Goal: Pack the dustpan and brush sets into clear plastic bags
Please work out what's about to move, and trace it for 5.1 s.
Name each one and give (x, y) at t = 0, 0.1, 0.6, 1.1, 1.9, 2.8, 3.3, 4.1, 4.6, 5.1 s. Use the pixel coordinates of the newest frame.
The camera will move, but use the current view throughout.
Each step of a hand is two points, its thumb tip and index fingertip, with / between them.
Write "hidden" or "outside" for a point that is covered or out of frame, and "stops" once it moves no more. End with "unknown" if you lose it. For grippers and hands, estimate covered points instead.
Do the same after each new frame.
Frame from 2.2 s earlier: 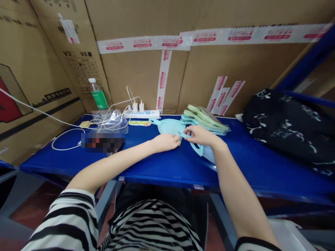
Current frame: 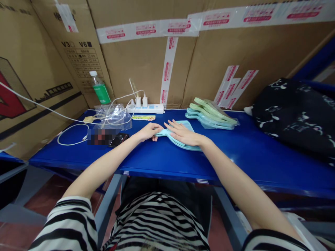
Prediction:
light blue dustpan: (183, 133) (183, 133) (181, 136) (173, 137) stops
light blue hand brush: (181, 140) (181, 140) (179, 140) (172, 138) stops
yellow-green label card: (143, 117) (143, 117) (143, 117) (143, 117) (146, 118) (143, 119) (144, 120) (170, 129) (177, 137) (177, 139)
left hand: (163, 130)/(164, 133) (163, 131)/(164, 133) (158, 132)/(161, 133) (147, 131)/(154, 132) (140, 125)/(147, 125) (153, 121)/(151, 127) (155, 123)/(154, 126) (168, 145)/(174, 143) (172, 150)/(177, 150) (172, 152)/(176, 154)
right hand: (167, 135)/(161, 125) (167, 135)/(160, 126) (169, 134)/(165, 123) (176, 130)/(169, 125) (181, 127)/(178, 129) (181, 126)/(176, 127) (179, 126)/(177, 128) (186, 127)/(178, 129) (184, 127)/(177, 128) (184, 127)/(181, 129)

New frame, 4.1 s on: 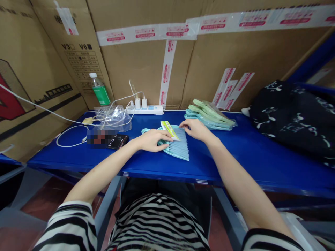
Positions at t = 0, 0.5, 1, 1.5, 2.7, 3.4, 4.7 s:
yellow-green label card: (169, 130) (177, 138) stops
left hand: (167, 146)/(173, 144) (172, 151)/(177, 151) (171, 153)/(176, 155) stops

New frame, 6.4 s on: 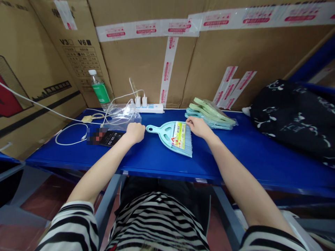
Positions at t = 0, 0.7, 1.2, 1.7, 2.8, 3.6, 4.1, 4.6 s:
clear plastic bag: (122, 117) (130, 123) (131, 123) (131, 122) (135, 123) (139, 123) (149, 123) (152, 130)
left hand: (141, 132)/(141, 132) (139, 125)/(137, 124) (140, 128)/(138, 128) (137, 128)/(139, 128) (142, 126)/(143, 128) (157, 139)/(152, 128) (158, 140)/(155, 133) (157, 129)/(159, 129)
right hand: (186, 124)/(182, 126) (187, 120)/(183, 126) (178, 124)/(182, 130) (180, 129)/(180, 129) (184, 125)/(189, 129) (184, 121)/(189, 127) (182, 123)/(188, 128) (181, 122)/(185, 128)

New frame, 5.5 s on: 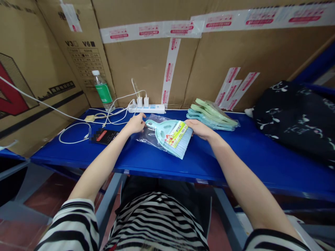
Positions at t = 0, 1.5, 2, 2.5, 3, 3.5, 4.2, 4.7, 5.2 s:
light blue dustpan: (173, 136) (166, 136) (167, 137) (166, 137) (167, 137) (165, 137) (163, 135) (162, 136) (166, 136)
light blue hand brush: (171, 135) (164, 136) (165, 137) (164, 136) (165, 136) (163, 137) (161, 134) (160, 134) (165, 135)
yellow-green label card: (176, 134) (170, 135) (169, 137) (169, 138) (171, 138) (168, 139) (166, 136) (164, 137) (170, 137)
clear plastic bag: (155, 132) (161, 136) (162, 137) (162, 137) (163, 137) (160, 137) (162, 137) (162, 138) (169, 139)
left hand: (140, 125)/(147, 119) (140, 127)/(143, 129) (140, 125)/(143, 127) (141, 125)/(143, 126) (140, 125)/(143, 125) (140, 126)/(141, 126) (137, 125)/(138, 124) (138, 121)/(140, 120) (152, 126)/(156, 125)
right hand: (178, 123)/(185, 128) (177, 126)/(179, 127) (173, 131)/(178, 127) (175, 134)/(174, 130) (179, 127)/(178, 125) (178, 129)/(174, 122) (177, 136)/(176, 119) (174, 137)/(174, 122) (184, 137)/(177, 127)

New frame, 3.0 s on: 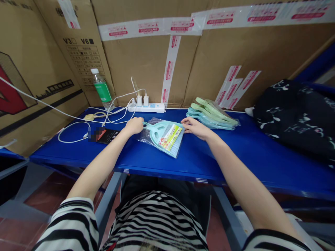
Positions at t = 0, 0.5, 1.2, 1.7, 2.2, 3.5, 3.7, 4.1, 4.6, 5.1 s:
yellow-green label card: (171, 137) (168, 138) (165, 135) (164, 136) (170, 137) (164, 135) (164, 135) (167, 134) (168, 134) (172, 132)
left hand: (140, 124)/(142, 124) (139, 125)/(140, 125) (136, 124)/(138, 123) (138, 120)/(139, 119) (151, 125)/(155, 124) (147, 125)/(154, 124) (147, 125)/(154, 124) (153, 126)/(153, 124) (160, 132)/(162, 127) (160, 146)/(170, 145)
right hand: (178, 126)/(177, 124) (178, 128)/(174, 121) (177, 136)/(175, 118) (174, 137)/(174, 121) (184, 136)/(177, 126) (183, 141)/(178, 132) (182, 138)/(178, 131) (187, 134)/(182, 132) (189, 138)/(185, 135) (189, 139)/(184, 134)

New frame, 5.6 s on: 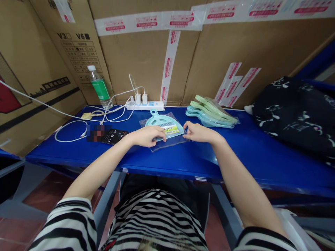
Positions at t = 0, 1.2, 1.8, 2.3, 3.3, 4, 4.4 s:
left hand: (153, 141)/(165, 144) (159, 143)/(160, 141) (152, 133)/(154, 137) (152, 132)/(152, 135) (151, 131)/(161, 134) (149, 130)/(157, 135) (150, 132)/(158, 135)
right hand: (186, 136)/(182, 132) (179, 135)/(180, 130) (182, 139)/(183, 138) (179, 134)/(184, 138) (180, 135)/(183, 135) (182, 134)/(182, 133) (171, 134)/(163, 136)

